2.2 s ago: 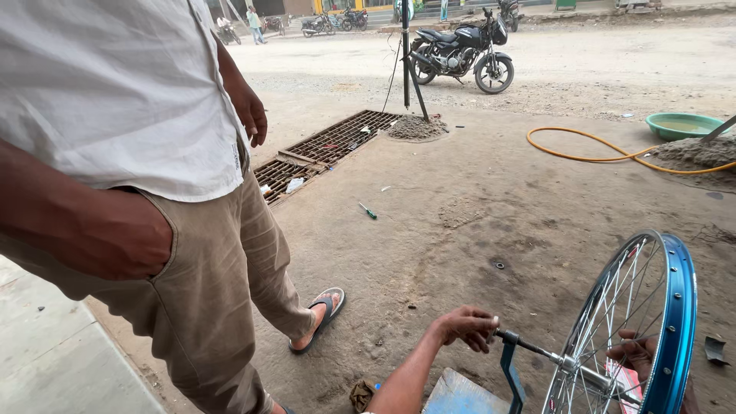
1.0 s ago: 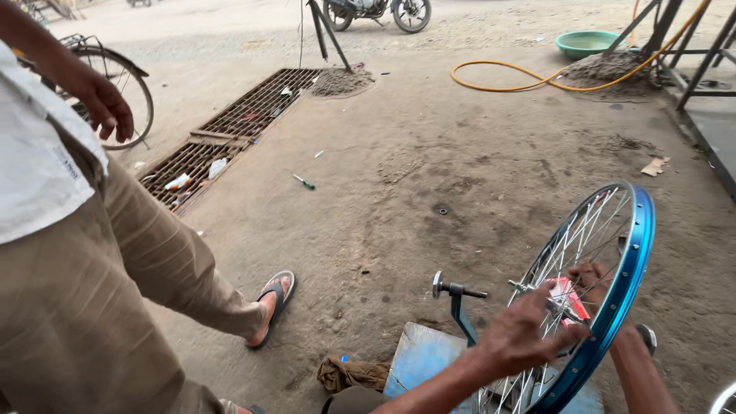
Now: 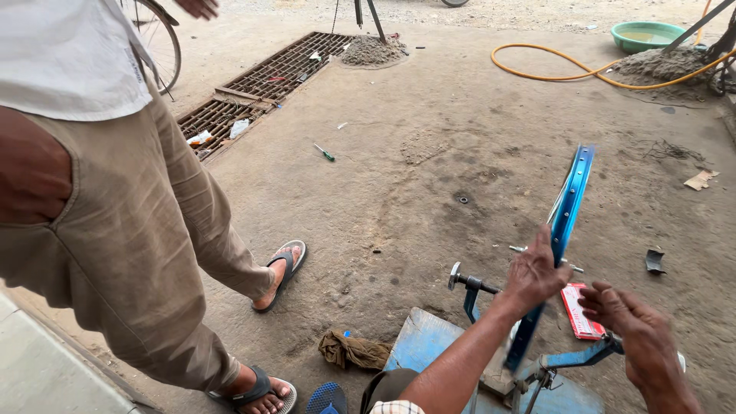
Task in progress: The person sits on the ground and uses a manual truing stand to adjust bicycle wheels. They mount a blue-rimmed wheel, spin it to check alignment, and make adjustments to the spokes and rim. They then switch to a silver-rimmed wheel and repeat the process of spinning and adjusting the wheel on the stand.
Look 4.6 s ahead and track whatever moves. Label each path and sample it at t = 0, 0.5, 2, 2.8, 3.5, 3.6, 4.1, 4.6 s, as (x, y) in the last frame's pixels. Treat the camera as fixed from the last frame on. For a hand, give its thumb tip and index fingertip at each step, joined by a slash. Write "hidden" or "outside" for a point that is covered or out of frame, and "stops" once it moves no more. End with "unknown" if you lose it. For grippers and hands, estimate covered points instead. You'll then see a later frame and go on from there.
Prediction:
blue-rimmed bicycle wheel: (557, 255) (546, 255) (484, 234) (359, 223) (221, 292) (229, 301) (353, 279) (307, 287)
left hand: (567, 263)/(548, 225) (560, 261)/(547, 248) (509, 230)/(491, 213) (339, 201)/(328, 211) (164, 318)/(155, 330) (199, 319)/(192, 328) outside outside
right hand: (606, 298)/(592, 288) (527, 356)/(541, 328) (538, 318)/(535, 306) (536, 332)/(539, 319) (539, 325)/(544, 310) (544, 320)/(548, 304) outside outside

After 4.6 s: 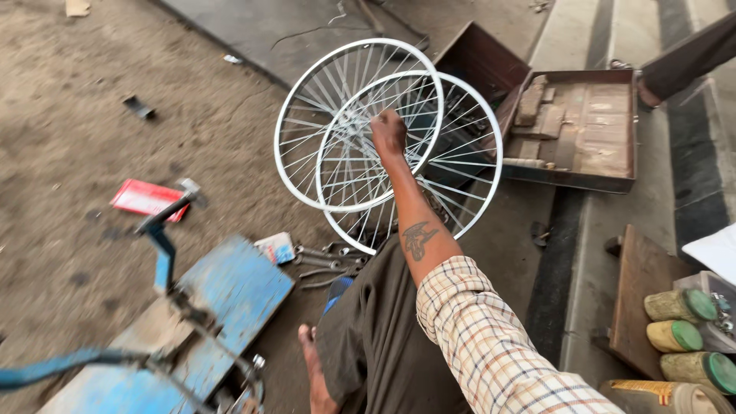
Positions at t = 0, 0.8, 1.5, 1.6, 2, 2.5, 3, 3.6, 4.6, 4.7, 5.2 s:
silver-rimmed bicycle wheel: (357, 122) (349, 122) (11, 257) outside outside outside outside outside outside outside outside
blue metal truing stand: (167, 339) (167, 339) (184, 339) (180, 342) (177, 335) (163, 331) (141, 340) (146, 362) (147, 392) stops
left hand: (304, 339)/(314, 340) (153, 325)/(135, 310) (32, 324)/(27, 345) (44, 322)/(35, 343) (66, 327)/(40, 329) (61, 325)/(35, 332) (54, 329)/(35, 333) (72, 325)/(63, 322) outside outside outside/(21, 275)
right hand: (375, 120)/(382, 114) (425, 138)/(438, 141) (300, 105)/(309, 95) (266, 104)/(276, 105) (214, 102)/(220, 98) (151, 89)/(156, 91) (93, 99)/(90, 92) outside (137, 370)/(149, 361) (136, 384)/(149, 371) outside/(165, 406)

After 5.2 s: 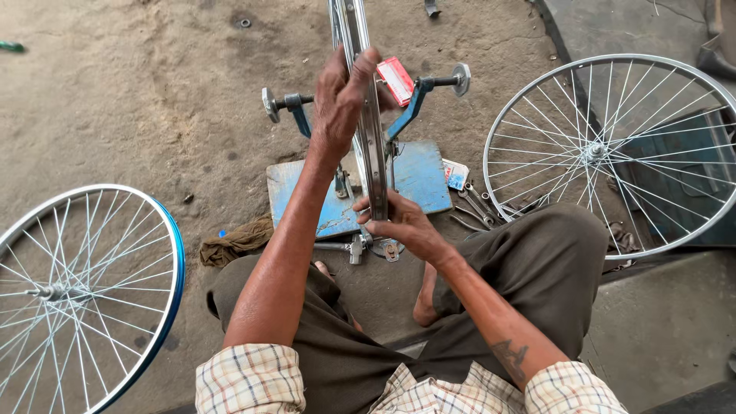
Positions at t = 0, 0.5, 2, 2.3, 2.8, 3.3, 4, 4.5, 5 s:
silver-rimmed bicycle wheel: (361, 98) (364, 88) (379, 97) (374, 90) (371, 75) (378, 87) (385, 89) (381, 89) (388, 88)
blue metal truing stand: (359, 186) (364, 179) (359, 190) (372, 182) (390, 180) (369, 183) (353, 195) stops
left hand: (365, 52)/(375, 58) (382, 62)/(373, 60) (409, 88)/(403, 94) (365, 68)/(384, 84) (350, 56)/(374, 78) (393, 79)/(396, 89) (367, 127)/(369, 155) (378, 124)/(375, 152) (373, 157)/(375, 168)
right hand: (372, 224)/(367, 207) (412, 215)/(411, 219) (409, 125)/(404, 135) (373, 155)/(369, 160) (364, 154)/(361, 167) (386, 129)/(372, 137) (391, 137)/(382, 150) (387, 137)/(381, 158) (388, 137)/(382, 148)

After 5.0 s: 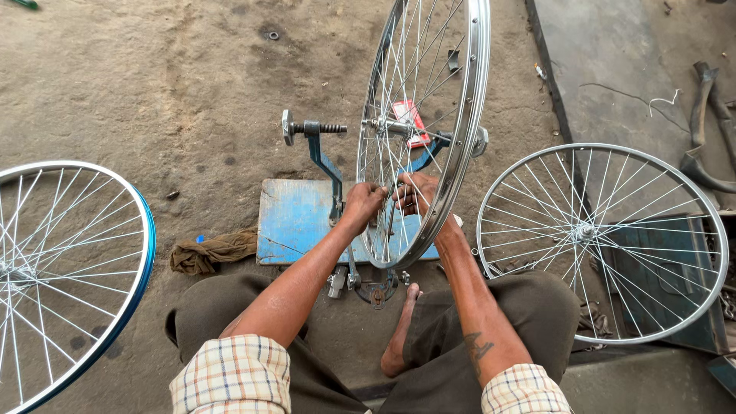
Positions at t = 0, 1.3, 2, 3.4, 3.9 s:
silver-rimmed bicycle wheel: (416, 129) (417, 135) (419, 134) (430, 140) (428, 138)
blue metal truing stand: (357, 221) (364, 221) (364, 220) (389, 218) (389, 218)
left hand: (384, 188)/(382, 199) (350, 255)/(336, 258) (352, 256)/(344, 269) (463, 244)/(446, 206) (460, 247)/(446, 212)
right hand: (406, 174)/(397, 183) (409, 181)/(406, 170) (409, 182)/(405, 172) (423, 198)/(412, 179) (407, 179)/(411, 167)

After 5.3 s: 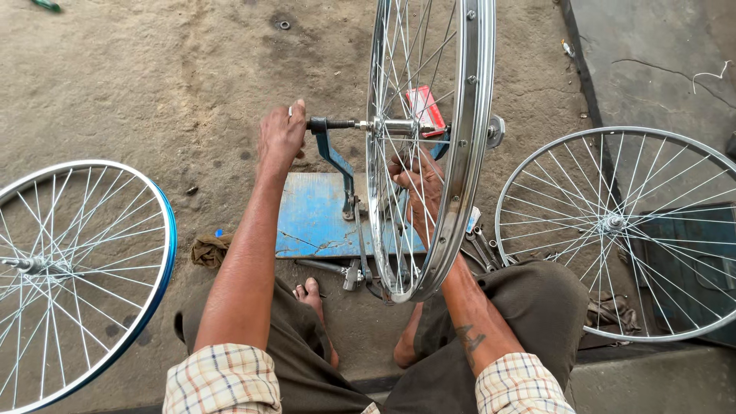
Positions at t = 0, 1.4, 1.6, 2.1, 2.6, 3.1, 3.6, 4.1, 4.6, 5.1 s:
silver-rimmed bicycle wheel: (423, 129) (423, 131) (424, 131) (423, 131) (425, 131) (420, 133) (412, 133) (397, 137) (385, 137) (380, 134)
left hand: (300, 98)/(294, 126) (287, 105)/(294, 120) (291, 106)/(289, 103) (284, 105)/(291, 120) (292, 108)/(292, 104) (319, 87)/(314, 89) (386, 129)/(369, 82) (384, 127)/(376, 105) (379, 126)/(374, 104) (376, 129)/(368, 103)
right hand: (396, 173)/(391, 157) (400, 179)/(395, 165) (401, 180)/(396, 166) (399, 182)/(395, 166) (400, 182)/(396, 165) (400, 181)/(396, 164) (399, 176)/(391, 170) (394, 177)/(390, 173) (493, 126)/(495, 107) (504, 118)/(487, 142)

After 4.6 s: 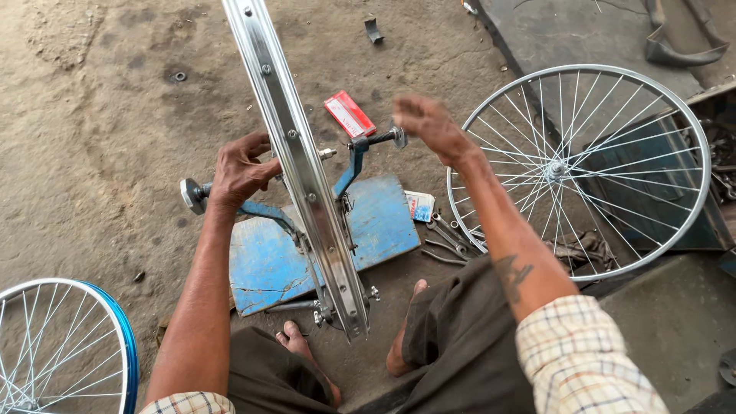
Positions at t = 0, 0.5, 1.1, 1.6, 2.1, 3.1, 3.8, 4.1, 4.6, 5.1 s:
right hand: (397, 118)/(396, 98) (407, 107)/(403, 132) (403, 103)/(398, 128) (405, 109)/(398, 130) (408, 109)/(397, 123) (401, 107)/(395, 126) (398, 110)/(397, 135) (400, 110)/(397, 131) stops

